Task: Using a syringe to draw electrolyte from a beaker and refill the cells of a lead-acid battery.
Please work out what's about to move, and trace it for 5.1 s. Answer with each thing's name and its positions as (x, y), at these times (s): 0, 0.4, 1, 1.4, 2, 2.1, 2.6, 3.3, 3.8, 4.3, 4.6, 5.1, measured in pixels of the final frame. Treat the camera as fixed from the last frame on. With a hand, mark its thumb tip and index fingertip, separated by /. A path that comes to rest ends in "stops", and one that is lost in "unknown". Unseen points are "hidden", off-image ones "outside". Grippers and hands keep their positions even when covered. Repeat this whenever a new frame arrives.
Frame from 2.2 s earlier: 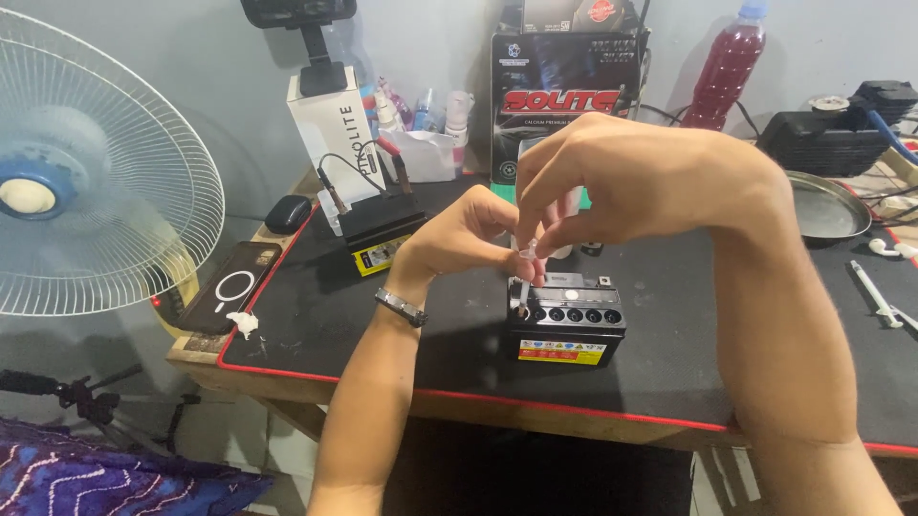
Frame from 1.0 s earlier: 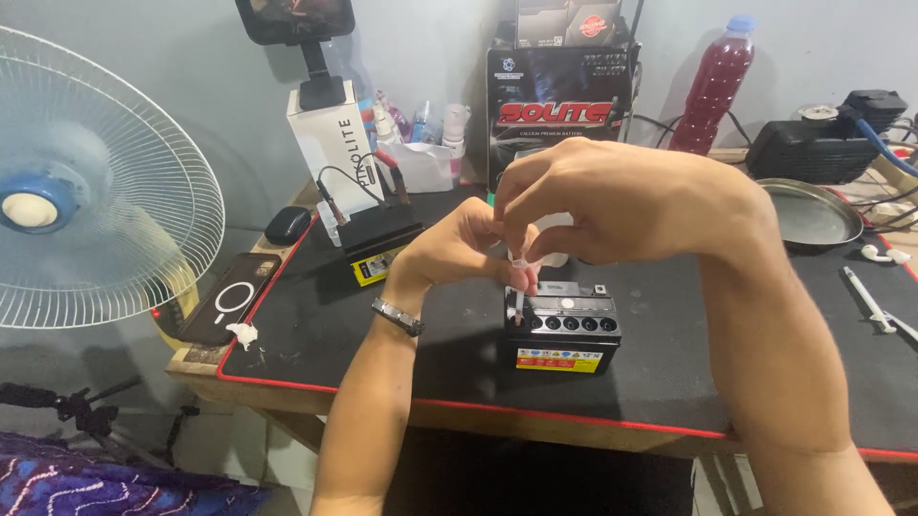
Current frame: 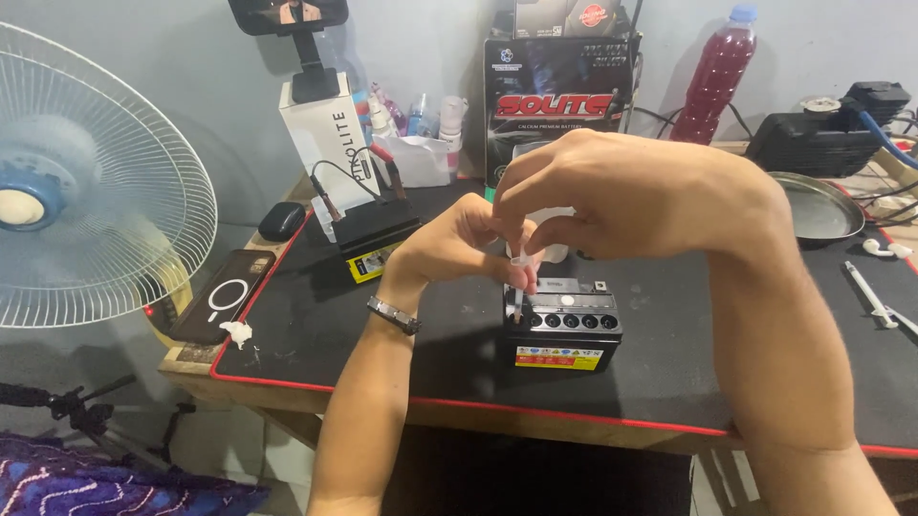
right hand: (521, 248)/(518, 263) (528, 241)/(524, 260) (531, 235)/(519, 256) (529, 233)/(520, 253) (529, 229)/(517, 244) (529, 228)/(519, 245) (530, 224)/(519, 240) (553, 212)/(519, 232) (532, 217)/(522, 226) (541, 210)/(527, 222) (546, 205)/(530, 220) (585, 195)/(535, 205)

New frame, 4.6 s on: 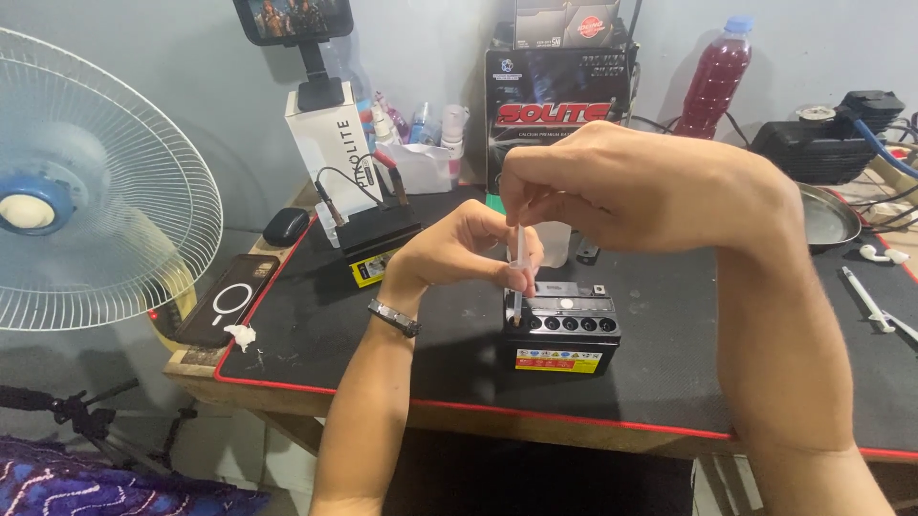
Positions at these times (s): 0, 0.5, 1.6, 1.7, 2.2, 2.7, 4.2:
thin clear plastic syringe: (518, 271) (519, 268) (520, 268) (519, 268) (519, 268) (499, 209) (550, 115)
left hand: (529, 284)/(525, 286) (529, 284)/(525, 286) (527, 287)/(526, 288) (527, 287)/(526, 288) (528, 286)/(527, 287) (506, 237)/(509, 247) (472, 146)/(494, 191)
right hand: (545, 207)/(529, 222) (584, 198)/(534, 208) (545, 200)/(533, 196) (551, 195)/(530, 193) (559, 184)/(527, 185) (512, 221)/(465, 92) (535, 118)/(543, 34)

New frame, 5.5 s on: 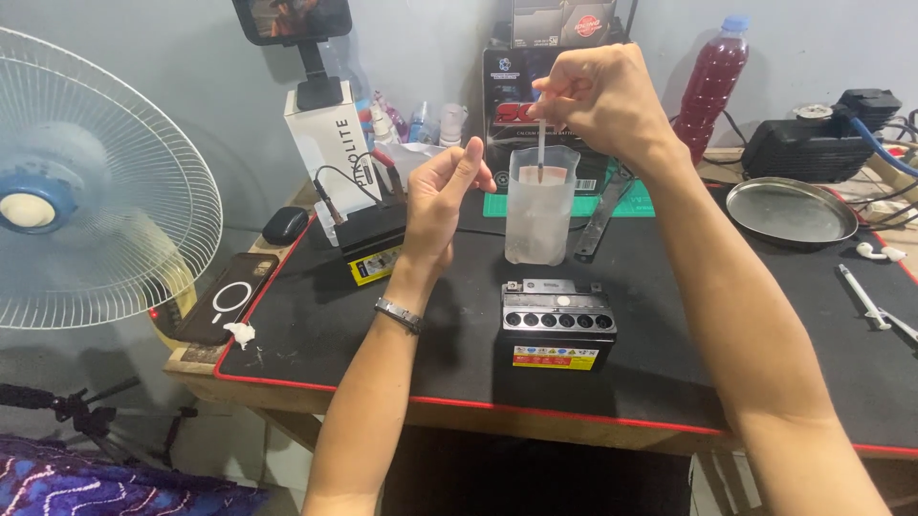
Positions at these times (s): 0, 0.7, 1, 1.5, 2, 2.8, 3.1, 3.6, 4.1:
thin clear plastic syringe: (542, 132) (551, 110) (558, 196) (543, 270) (540, 274) (536, 283) stops
left hand: (479, 145)/(490, 184) (477, 146)/(487, 185) (490, 162)/(502, 177) (539, 275)/(539, 259) (538, 274)/(538, 262) (540, 284)/(538, 270) (540, 292)/(543, 277) (539, 285)/(538, 271) (538, 281)/(540, 275)
right hand: (529, 110)/(554, 113) (562, 86)/(597, 85) (569, 169)/(562, 165) (551, 240)/(545, 256) (551, 243)/(548, 259) (550, 252)/(543, 271) (537, 271)/(540, 280) (543, 256)/(543, 272) (552, 246)/(538, 260)

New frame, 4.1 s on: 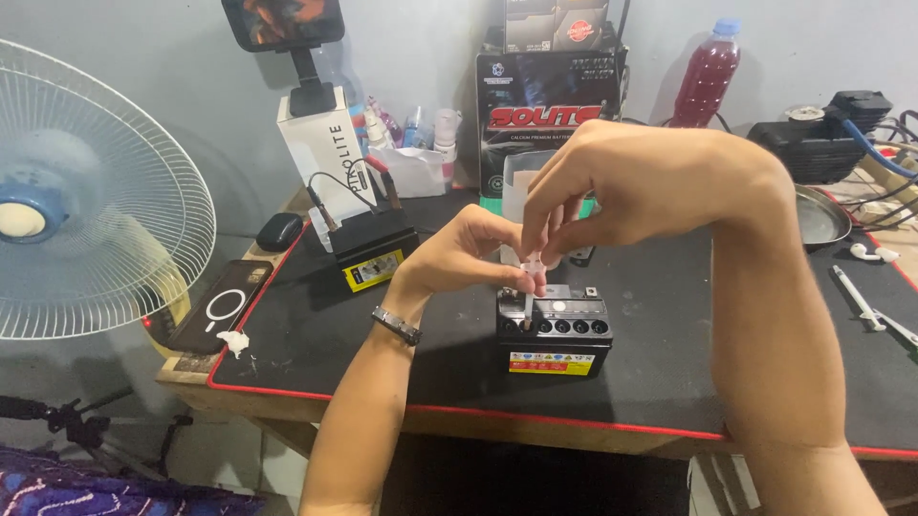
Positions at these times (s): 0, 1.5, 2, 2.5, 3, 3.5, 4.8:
right hand: (546, 253)/(532, 267) (539, 258)/(528, 275) (538, 254)/(537, 274) (533, 256)/(533, 270) stops

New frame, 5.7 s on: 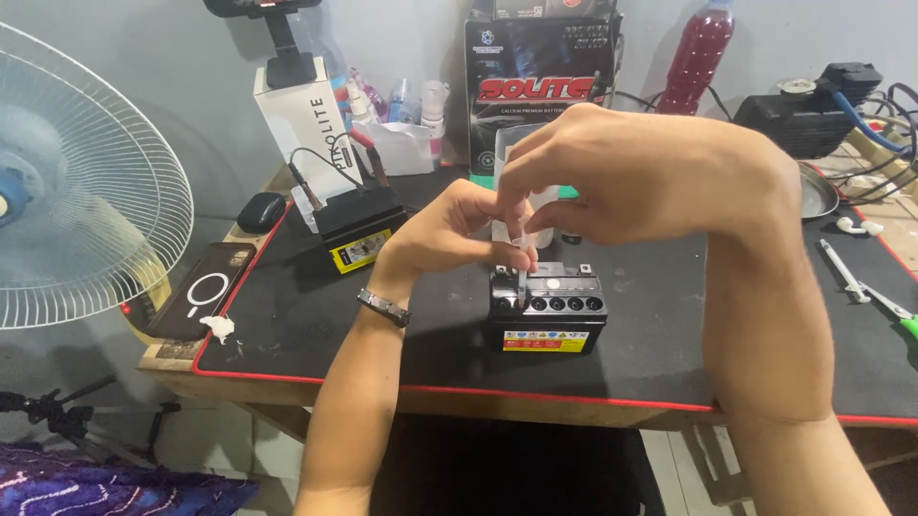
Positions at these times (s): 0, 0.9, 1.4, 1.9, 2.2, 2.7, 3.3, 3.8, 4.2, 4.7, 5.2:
left hand: (529, 264)/(521, 256) (532, 268)/(531, 262) (532, 270)/(527, 266) stops
right hand: (527, 223)/(524, 241) (533, 218)/(531, 240) (528, 224)/(528, 242) (532, 228)/(543, 233) (527, 224)/(535, 235) (529, 225)/(542, 229) (531, 216)/(534, 229) (533, 201)/(537, 220) (524, 202)/(533, 218) (525, 201)/(533, 208) (526, 197)/(534, 197)

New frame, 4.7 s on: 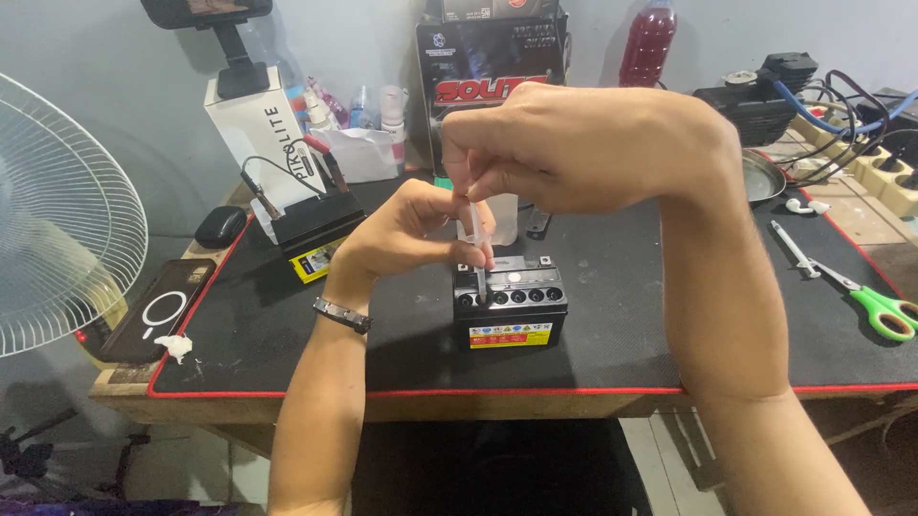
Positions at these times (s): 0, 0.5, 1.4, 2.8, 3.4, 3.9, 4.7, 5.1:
thin clear plastic syringe: (478, 247) (477, 244) (476, 242) (474, 239) (473, 231) (422, 157) (401, 153) (400, 155)
left hand: (486, 262)/(484, 255) (487, 262)/(487, 255) (486, 263)/(487, 256) (487, 263)/(484, 258) (485, 250)/(482, 251) (433, 176)/(428, 180) (412, 178)/(385, 174) (413, 179)/(387, 175)
right hand: (470, 184)/(480, 192) (471, 181)/(481, 181) (492, 168)/(472, 170) (483, 153)/(469, 155) (453, 147)/(460, 142) (430, 186)/(368, 37) (405, 187)/(338, 38) (394, 195)/(337, 30)

